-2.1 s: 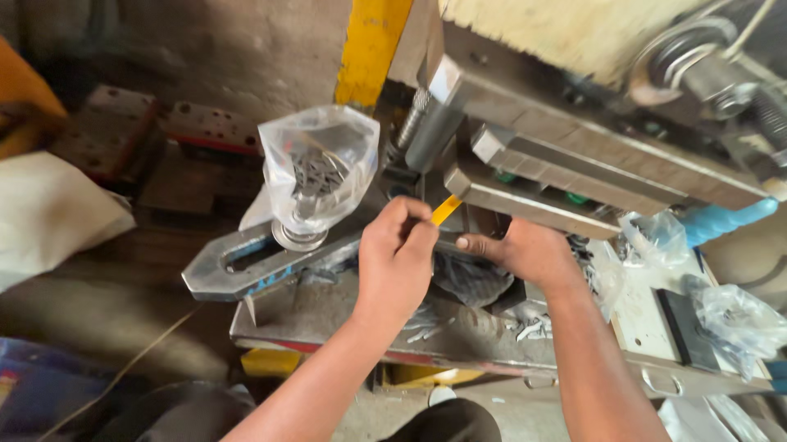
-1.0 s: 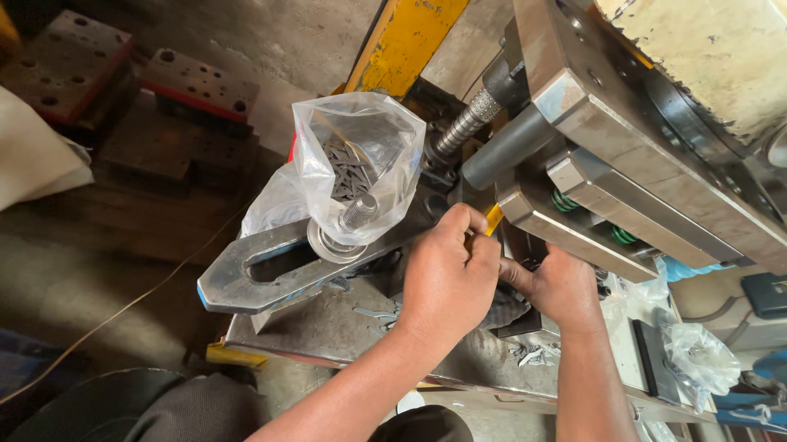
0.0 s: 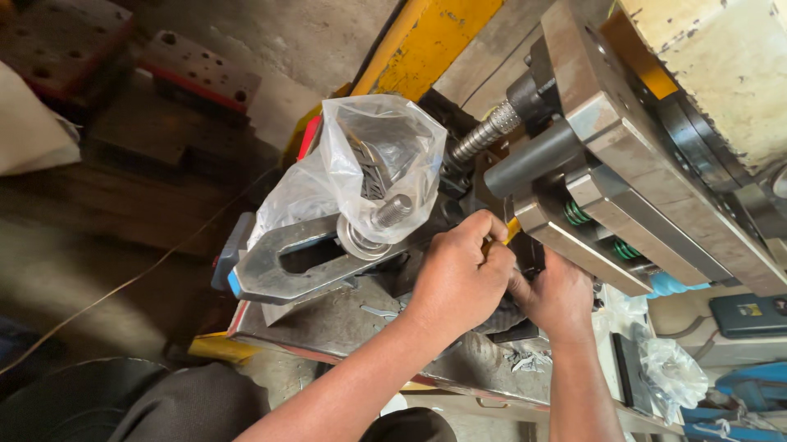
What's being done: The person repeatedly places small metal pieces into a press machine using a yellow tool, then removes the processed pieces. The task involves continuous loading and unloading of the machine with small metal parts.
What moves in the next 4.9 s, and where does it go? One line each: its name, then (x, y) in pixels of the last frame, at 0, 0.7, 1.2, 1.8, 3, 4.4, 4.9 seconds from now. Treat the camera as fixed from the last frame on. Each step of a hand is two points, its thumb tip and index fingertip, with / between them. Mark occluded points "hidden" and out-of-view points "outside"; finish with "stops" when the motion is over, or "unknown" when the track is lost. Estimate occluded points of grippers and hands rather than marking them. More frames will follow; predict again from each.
yellow utility knife: (509, 231) (507, 227) (499, 224) (482, 236) (468, 241) (494, 257) (427, 293)
left hand: (501, 250)/(499, 242) (500, 244)/(503, 250) (488, 245)/(491, 244) (466, 262)/(470, 261) (446, 273)/(446, 270) (475, 265)/(477, 262) (386, 325)/(383, 314)
right hand: (496, 265)/(527, 234) (502, 262)/(531, 241) (501, 262)/(528, 228) (523, 249)/(533, 255) (469, 281)/(514, 227) (444, 384)/(450, 361) (486, 320)/(527, 277)

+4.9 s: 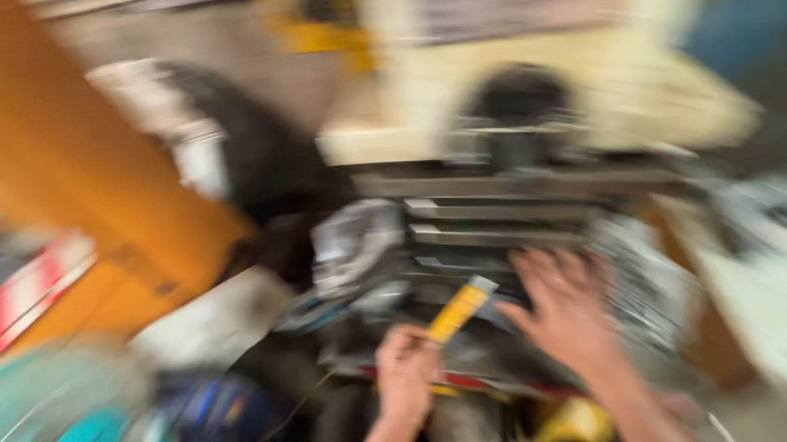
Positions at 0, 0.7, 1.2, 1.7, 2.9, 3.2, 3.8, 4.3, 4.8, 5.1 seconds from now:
yellow utility knife: (457, 311) (432, 330) (415, 343) (408, 341) (464, 256) (480, 259) (431, 303) (429, 306) stops
left hand: (431, 344)/(426, 336) (416, 332)/(423, 332) (384, 357)/(390, 365) (380, 358)/(384, 352) (456, 257)/(457, 259) (470, 264)/(470, 264) (406, 329)/(404, 330) (405, 335)/(405, 334) stops

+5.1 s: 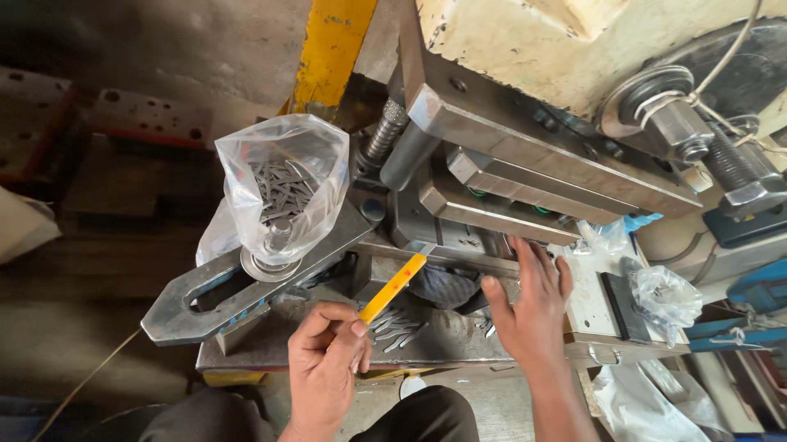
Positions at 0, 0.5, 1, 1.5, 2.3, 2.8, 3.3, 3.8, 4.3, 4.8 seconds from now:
yellow utility knife: (391, 290) (394, 289) (393, 289) (382, 300) (381, 305) (381, 299) (386, 294) stops
left hand: (357, 324)/(357, 326) (361, 327)/(360, 328) (358, 327)/(357, 326) (343, 340)/(340, 335) (345, 341)/(341, 339) (344, 335)/(345, 333) (353, 332)/(353, 330) (361, 332)/(361, 330) stops
right hand: (488, 279)/(520, 240) (472, 246)/(494, 213) (473, 246)/(499, 215) (469, 266)/(498, 222) (476, 370)/(489, 349) (530, 373)/(532, 362) (472, 274)/(499, 231) (467, 241)/(486, 202) (465, 240)/(484, 203) (460, 255)/(503, 223)

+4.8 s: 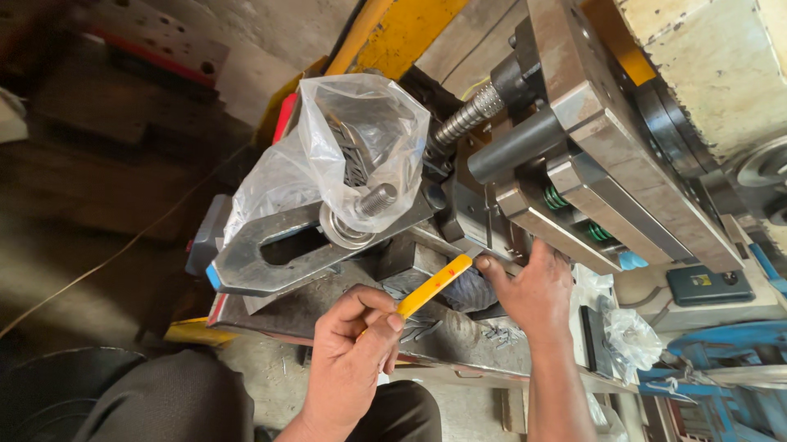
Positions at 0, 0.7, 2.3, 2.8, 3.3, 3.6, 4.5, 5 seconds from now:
yellow utility knife: (432, 287) (421, 292) hidden hidden (423, 303) (479, 243) (483, 245) (382, 257)
left hand: (393, 319)/(395, 316) (381, 323)/(378, 321) unknown
right hand: (483, 260)/(530, 239) (477, 260)/(541, 224) unknown

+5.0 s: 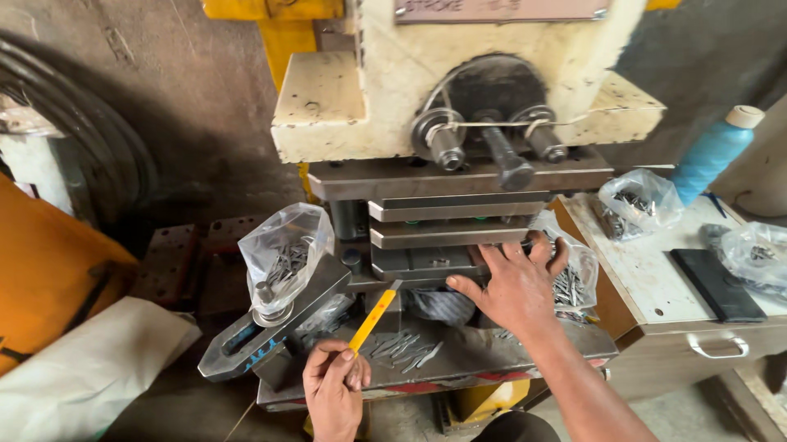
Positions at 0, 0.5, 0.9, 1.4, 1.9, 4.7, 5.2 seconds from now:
yellow utility knife: (371, 320) (369, 336) (362, 336) (391, 295) (405, 264) hidden hidden
left hand: (349, 353)/(347, 353) (342, 370)/(341, 364) (336, 365)/(337, 357) (360, 329)/(361, 330) (394, 266)/(389, 266) unknown
right hand: (452, 283)/(479, 243) (546, 316)/(552, 311) (574, 286)/(579, 274) (515, 349)/(518, 338) (513, 356)/(515, 343) unknown

